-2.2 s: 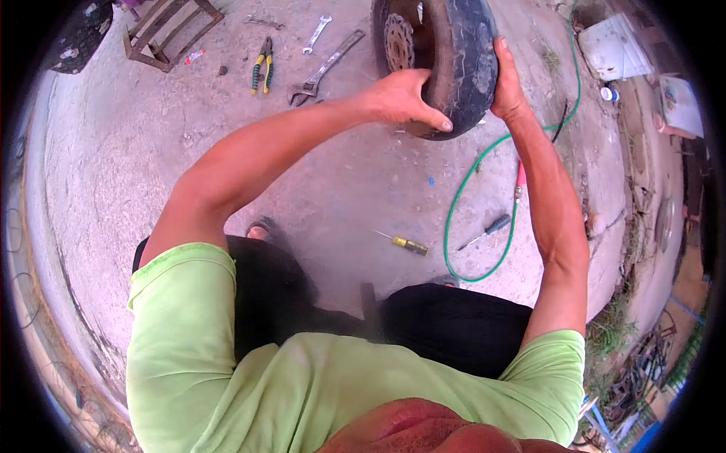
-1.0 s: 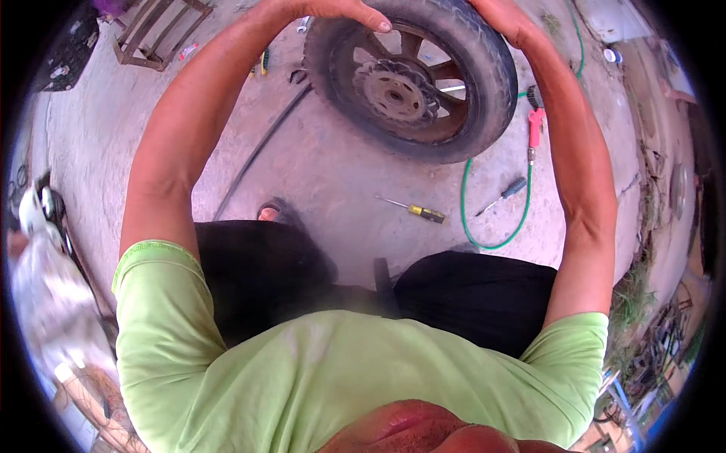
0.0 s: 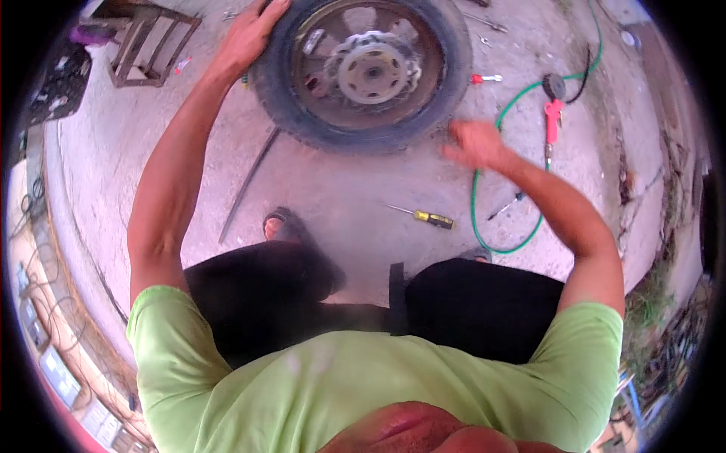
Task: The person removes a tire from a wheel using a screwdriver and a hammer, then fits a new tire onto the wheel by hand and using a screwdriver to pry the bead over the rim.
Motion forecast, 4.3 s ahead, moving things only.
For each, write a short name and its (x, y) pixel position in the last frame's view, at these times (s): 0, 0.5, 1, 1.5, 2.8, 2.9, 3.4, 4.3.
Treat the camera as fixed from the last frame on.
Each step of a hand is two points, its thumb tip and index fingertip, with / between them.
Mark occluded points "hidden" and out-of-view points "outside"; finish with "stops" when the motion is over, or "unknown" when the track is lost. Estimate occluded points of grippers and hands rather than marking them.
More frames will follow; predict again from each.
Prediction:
motorcycle wheel with black tire and brake disc: (363, 63) (379, 60) (384, 59) (383, 59) (378, 59) (382, 61) (383, 61) (358, 76)
yellow-handled screwdriver: (424, 216) (432, 208) (454, 40) (445, 35) (413, 38) (422, 38) (455, 57) (458, 196)
left hand: (289, 4)/outside outside outside outside outside outside outside (290, 30)/(287, 30)
right hand: (446, 151)/(459, 136) (443, 217)/(446, 201) (466, 54)/(457, 31) (456, 49)/(450, 28) (415, 57)/(432, 45) (428, 55)/(441, 48) (474, 93)/(484, 83) (456, 166)/(461, 164)

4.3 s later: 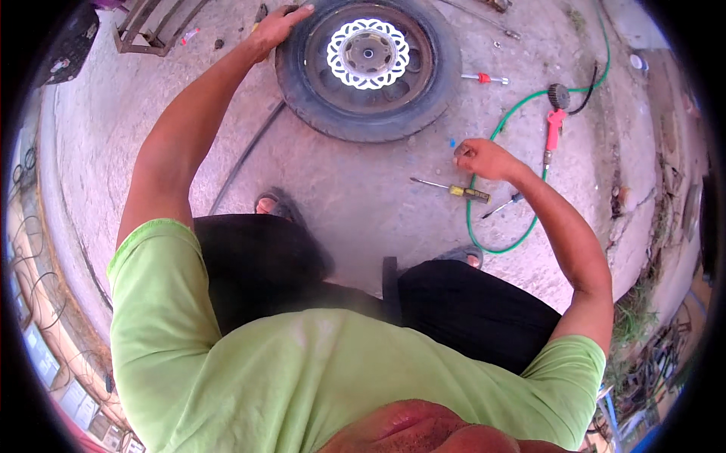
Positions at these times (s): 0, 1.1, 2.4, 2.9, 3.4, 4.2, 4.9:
motorcycle wheel with black tire and brake disc: (369, 61) (372, 58) (413, 62) (416, 59) (426, 62) (441, 109) (445, 121)
left hand: (309, 7)/(303, 7) (390, 134)/(388, 103) (461, 18)/(450, 34) outside outside (404, 179)/(415, 162) (411, 201)/(427, 172)
right hand: (456, 162)/(461, 161) (455, 88)/(445, 103) outside/(453, 9) outside/(461, 3) (493, 12)/(502, 16) (504, 146)/(528, 139) (446, 205)/(449, 177)

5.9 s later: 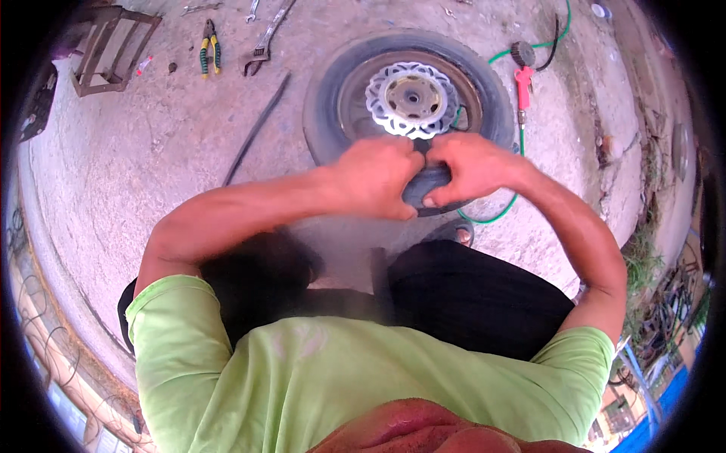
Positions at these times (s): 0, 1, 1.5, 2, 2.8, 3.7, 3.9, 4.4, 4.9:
motorcycle wheel with black tire and brake disc: (408, 113) (388, 190) (386, 195) (378, 197) (369, 61) (340, 79) (344, 85) (366, 86) (381, 86)
metal axle bolt with red spacer: hidden hidden hidden hidden hidden (451, 130) (456, 143) (468, 173) (477, 202)
left hand: (408, 209)/(407, 167) (395, 194)/(390, 139) (397, 207)/(393, 151) (380, 217)/(381, 163) outside (274, 43)/(269, 47) (273, 36)/(269, 41) (296, 10)/(305, 24) outside
right hand: (435, 200)/(448, 170) (402, 144)/(426, 160) (403, 162)/(436, 162) (418, 126)/(433, 113) (503, 13)/(470, 2) (437, 107)/(437, 99) (434, 131)/(432, 119) (461, 161)/(454, 151) (480, 143)/(488, 134)

